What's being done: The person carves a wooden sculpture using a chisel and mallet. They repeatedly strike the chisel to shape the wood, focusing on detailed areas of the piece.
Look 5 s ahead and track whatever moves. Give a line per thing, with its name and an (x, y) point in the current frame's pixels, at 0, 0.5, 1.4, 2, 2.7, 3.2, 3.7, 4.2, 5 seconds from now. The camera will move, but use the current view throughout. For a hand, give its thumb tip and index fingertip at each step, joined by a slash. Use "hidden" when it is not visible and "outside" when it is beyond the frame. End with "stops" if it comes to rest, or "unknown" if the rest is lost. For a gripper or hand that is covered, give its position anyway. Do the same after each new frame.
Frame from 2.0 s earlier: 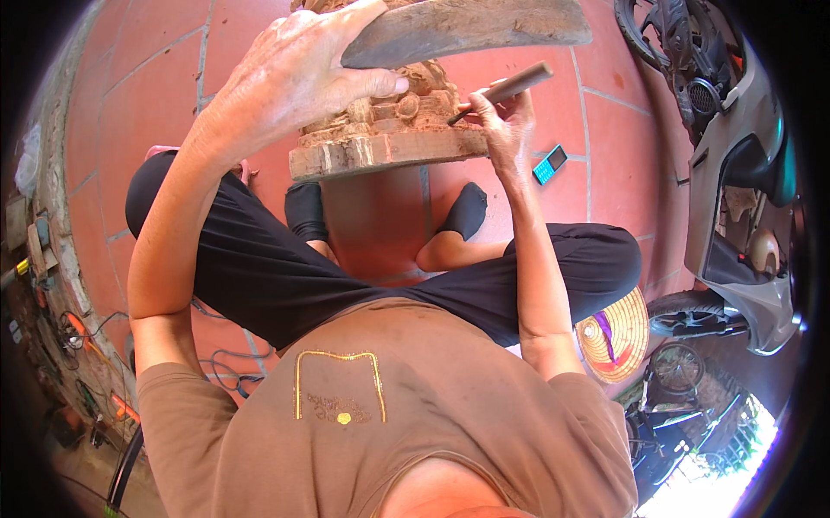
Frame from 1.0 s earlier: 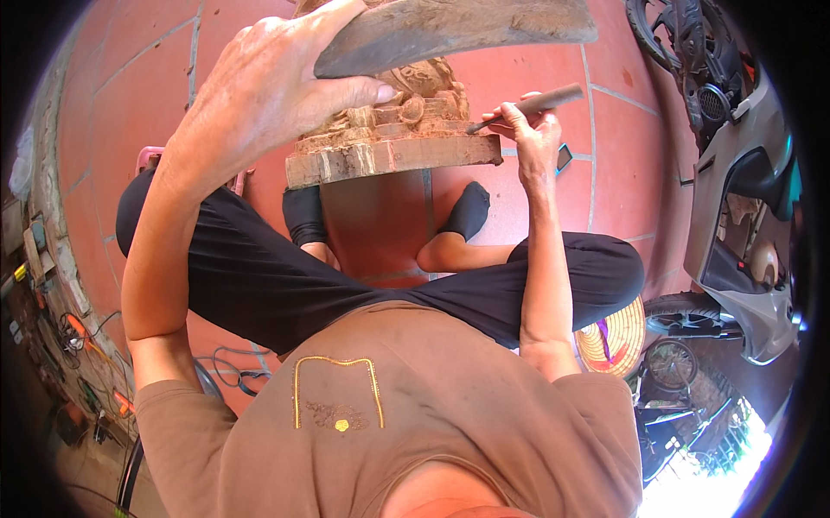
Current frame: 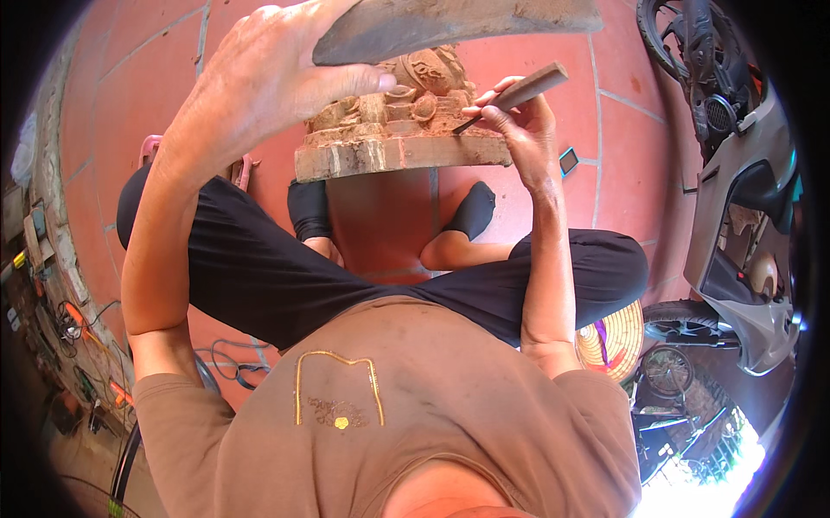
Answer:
flat wooden mallet: (421, 21) (423, 17) (400, 25) (387, 44) (357, 38) (376, 44) (400, 35) (552, 89) (548, 128)
wood-handled chisel: (511, 97) (495, 131) (508, 118) (498, 157) (508, 134) (465, 174) (523, 120) (513, 127) (494, 138)
left hand: (380, 72)/(356, 21) (388, 77)/(357, 20) (383, 94)/(347, 35) (421, 97)/(401, 43) (406, 74)/(386, 40) (456, 95)/(439, 23) (409, 102)/(392, 24) (465, 166)/(471, 36) (444, 184)/(460, 79)
right hand: (484, 107)/(492, 87) (462, 135)/(471, 121) (475, 127)/(486, 110) (464, 146)/(470, 143) (472, 135)/(485, 121) (457, 156)/(456, 152) (487, 126)/(500, 108) (477, 130)/(491, 120) (473, 131)/(479, 122)

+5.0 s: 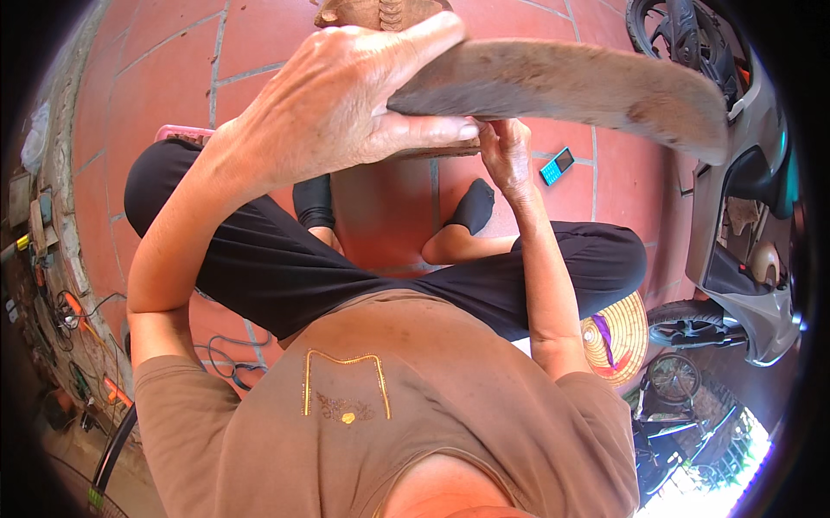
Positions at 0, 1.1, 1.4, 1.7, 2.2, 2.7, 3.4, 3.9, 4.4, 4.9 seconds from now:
flat wooden mallet: (525, 80) (470, 8) (470, 10) (482, 13) (507, 35) (444, 11) (472, 51) (467, 58) (478, 21) (460, 66)
wood-handled chisel: (488, 123) (517, 95) (497, 95) (496, 95) (493, 99) (510, 91) (470, 98) (472, 99) (499, 84) (463, 103)
left hand: (440, 134)/(449, 46) (427, 57)/outside (426, 61)/outside (427, 73)/(415, 9) (459, 101)/(435, 31) (414, 56)/(374, 14) (425, 96)/(420, 23) (411, 103)/(405, 36) (428, 74)/(402, 17) (406, 107)/(399, 37)
right hand: (468, 117)/(473, 109) (490, 103)/(496, 86) (469, 106)/(474, 90) (468, 108)/(472, 93) (464, 110)/(471, 95) (486, 101)/(491, 87) (453, 109)/(458, 92) (454, 109)/(460, 95) (469, 95)/(477, 81) (448, 108)/(456, 93)

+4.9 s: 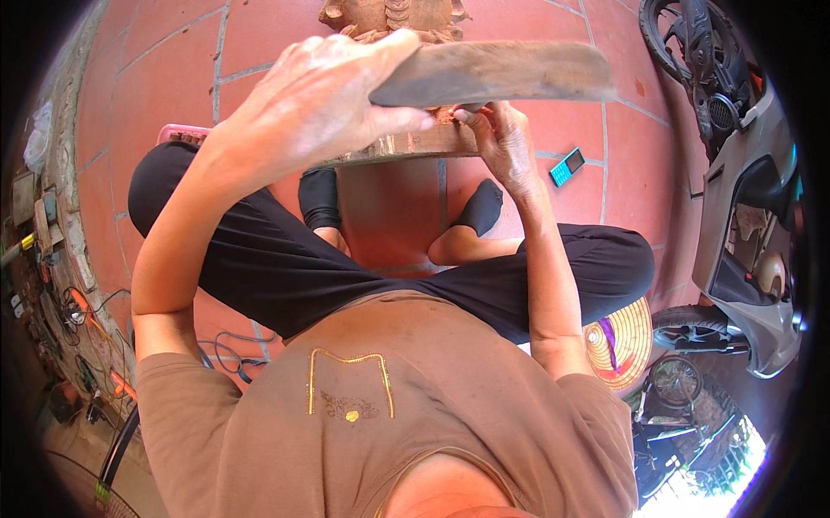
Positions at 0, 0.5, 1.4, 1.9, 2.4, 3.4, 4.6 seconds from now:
flat wooden mallet: (469, 73) (468, 67) (464, 45) (462, 65) (347, 9) (369, 3) outside
wood-handled chisel: (472, 106) (477, 100) (466, 92) (468, 97) (505, 77) (522, 87) (538, 115)
left hand: (412, 115)/(404, 40) (414, 105)/(399, 36) (426, 94)/(404, 30) (408, 109)/(398, 42) (370, 34)/outside (370, 42)/outside outside
right hand: (457, 111)/(465, 95) (464, 107)/(471, 93) (455, 109)/(459, 95) (454, 104)/(464, 92) (475, 82)/(490, 70) (490, 89)/(515, 78) (515, 113)/(533, 108)

